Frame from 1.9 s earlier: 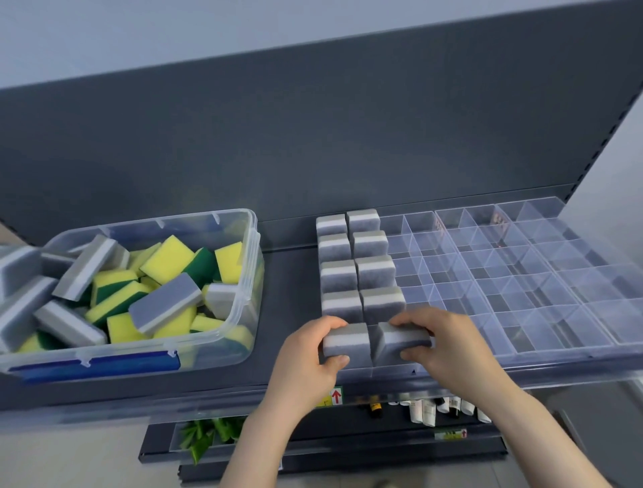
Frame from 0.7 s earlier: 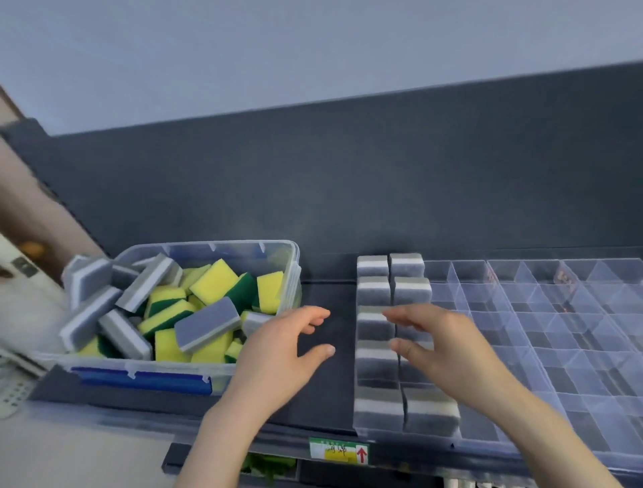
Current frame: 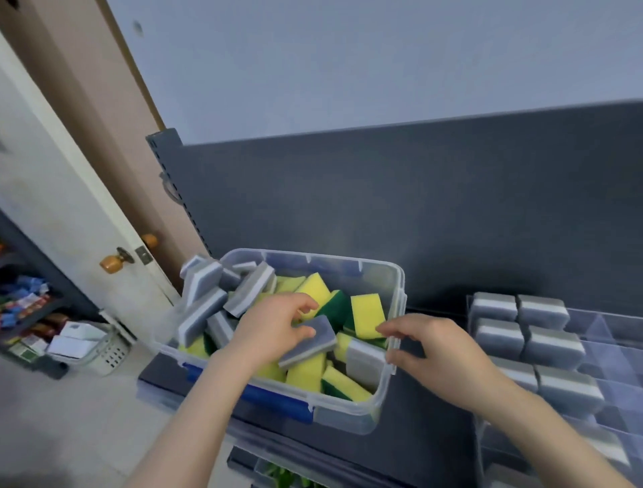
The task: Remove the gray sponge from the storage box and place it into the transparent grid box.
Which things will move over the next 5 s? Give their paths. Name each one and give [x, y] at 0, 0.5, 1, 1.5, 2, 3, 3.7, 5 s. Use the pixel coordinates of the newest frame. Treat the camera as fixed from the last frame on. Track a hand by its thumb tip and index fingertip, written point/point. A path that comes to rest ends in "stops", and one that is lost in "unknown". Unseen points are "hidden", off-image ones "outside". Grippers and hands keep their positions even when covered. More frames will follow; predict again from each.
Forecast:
gray sponge: [308, 341] [308, 346] [275, 313] [267, 297] [267, 297] [453, 271] [616, 284] [610, 313]
gray sponge: [366, 362] [356, 359] [339, 330] [319, 359] [317, 358] [570, 310] outside outside
left hand: [313, 328]/[318, 304] [323, 352]/[345, 320] [287, 304]/[296, 277] [273, 290]/[273, 264] [274, 289]/[273, 263] [438, 272]/[447, 237] [601, 293]/[603, 266] [593, 316]/[604, 294]
right hand: [383, 348]/[371, 322] [352, 342]/[345, 322] [348, 326]/[345, 302] [313, 346]/[317, 317] [312, 345]/[321, 324] [583, 313]/[594, 275] outside outside

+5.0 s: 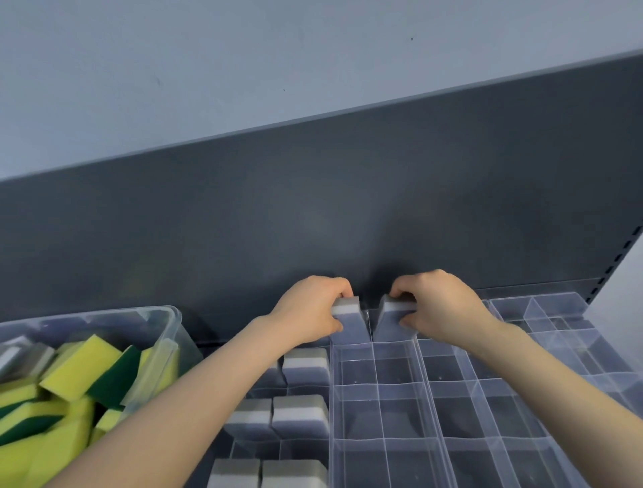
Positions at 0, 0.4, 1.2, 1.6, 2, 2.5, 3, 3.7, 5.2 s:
gray sponge: outside outside outside outside outside outside [7, 351] [60, 373] [150, 367]
gray sponge: outside outside outside outside outside outside outside outside [94, 351]
left hand: [339, 325]/[348, 301] [344, 330]/[357, 307] [293, 284]/[303, 269] [234, 349]/[239, 330] [109, 376]/[119, 351] outside outside outside [11, 372]/[8, 348]
right hand: [409, 315]/[393, 298] [403, 323]/[386, 313] [384, 316]/[370, 278] [318, 330]/[307, 301] [188, 357]/[181, 332] [15, 405]/[11, 376] [1, 380]/[3, 344] [10, 376]/[21, 350] [117, 383]/[125, 348]

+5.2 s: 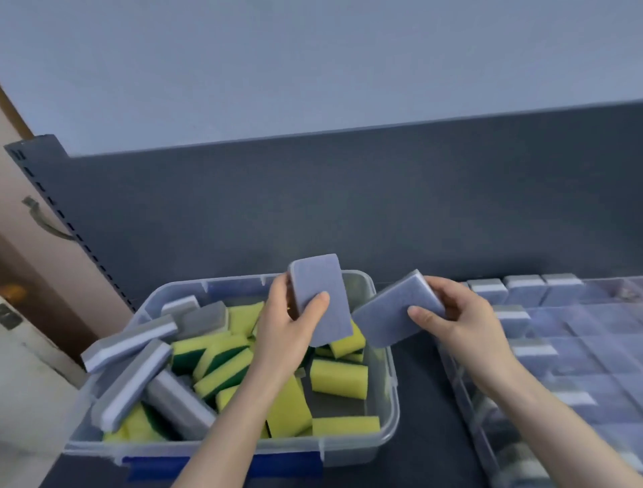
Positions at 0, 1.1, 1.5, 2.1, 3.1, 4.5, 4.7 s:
gray sponge: [398, 309] [603, 278] [591, 301] [585, 316] [557, 327] [564, 316] [564, 316]
gray sponge: [321, 299] [511, 284] [516, 304] [517, 315] [511, 333] [521, 319] [521, 319]
left hand: [325, 296]/[309, 278] [557, 271]/[544, 240] [564, 297]/[566, 272] [558, 305]/[565, 283] [552, 324]/[549, 301] [451, 331]/[439, 315] [393, 342]/[383, 326]
right hand: [410, 311]/[413, 282] [641, 279]/outside [630, 302]/[634, 274] [625, 316]/[606, 287] [609, 317]/[578, 308] [514, 312]/[490, 289] [467, 319]/[444, 298]

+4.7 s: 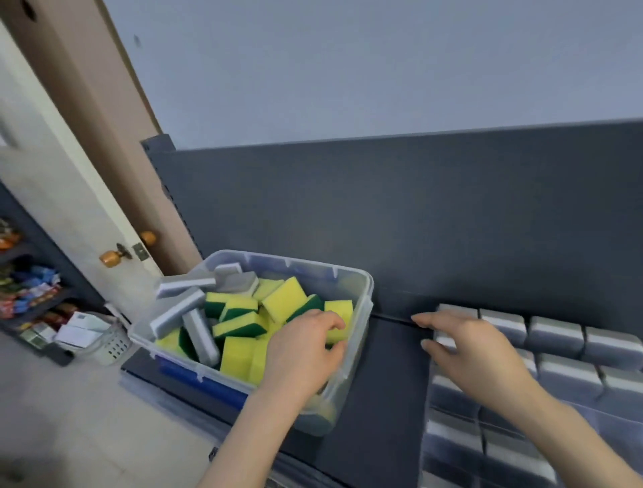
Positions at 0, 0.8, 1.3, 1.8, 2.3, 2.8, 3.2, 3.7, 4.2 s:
gray sponge: [177, 312] [178, 300] [159, 290] [218, 321] [122, 285] [113, 286] [145, 270] [219, 273] [300, 297]
gray sponge: [186, 285] [186, 285] [186, 285] [186, 285] [186, 285] [189, 292] [214, 276] [289, 286] [379, 320]
gray sponge: [238, 283] [238, 283] [238, 283] [238, 283] [238, 283] [253, 281] [264, 289] [281, 302] hidden
left hand: [345, 338]/[345, 322] [178, 310]/[182, 283] [161, 295]/[158, 267] [230, 317]/[226, 289] [131, 277]/[108, 261] [126, 279]/[99, 264] [156, 265]/[138, 245] [238, 270]/[222, 246] [314, 287]/[291, 257]
right hand: [424, 339]/[410, 313] [252, 346]/[247, 324] [238, 331]/[232, 311] [240, 308]/[238, 287] [194, 294]/[181, 282] [205, 293]/[191, 283] [239, 279]/[227, 263] [308, 300]/[306, 272] [399, 336]/[410, 305]

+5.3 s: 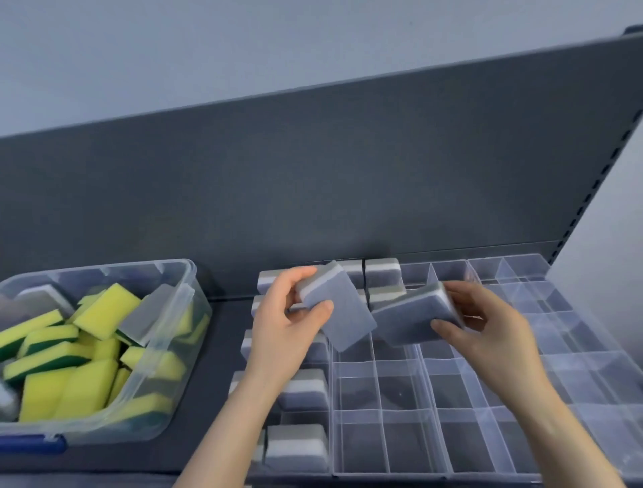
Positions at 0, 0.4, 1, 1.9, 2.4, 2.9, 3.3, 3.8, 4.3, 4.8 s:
gray sponge: [337, 306] [349, 326] [352, 337] stops
gray sponge: [417, 315] [418, 325] [409, 333] [391, 342] stops
gray sponge: [7, 400] [7, 400] [7, 400] [7, 400] [7, 400] [7, 400] [7, 400] [11, 384] outside [87, 327]
left hand: [328, 305]/[321, 273] [339, 331]/[340, 302] [341, 337]/[366, 305] [354, 348]/[356, 326] [327, 333]/[328, 296] [182, 351]/[185, 319] [53, 371]/[63, 337] outside outside outside
right hand: [434, 327]/[437, 291] [435, 336]/[434, 304] [419, 337]/[398, 305] [399, 350]/[378, 322] [376, 326]/[368, 292] [231, 342]/[226, 313] [119, 366]/[115, 337] [29, 394]/[24, 369] outside [53, 343]/[76, 317]

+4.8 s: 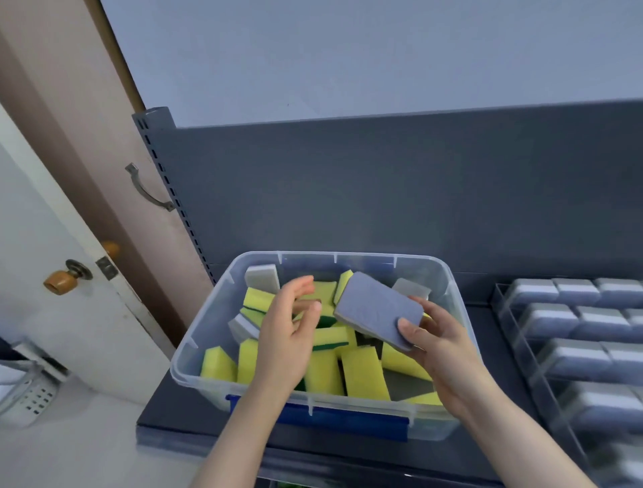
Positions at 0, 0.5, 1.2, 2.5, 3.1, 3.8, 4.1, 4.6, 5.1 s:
gray sponge: [379, 311] [377, 331] [328, 288] [326, 290] [363, 287] [534, 290] [627, 310] outside outside
gray sponge: [412, 290] [412, 290] [408, 300] [391, 321] [458, 310] outside outside outside outside
left hand: [319, 304]/[318, 278] [397, 338]/[384, 293] [335, 282]/[311, 268] [335, 282]/[312, 269] [376, 286]/[351, 268] [565, 291]/[544, 269] outside outside outside
right hand: [397, 322]/[402, 299] [399, 330]/[394, 287] [394, 317]/[376, 318] [385, 333]/[398, 294] [463, 313]/[473, 278] outside outside outside outside

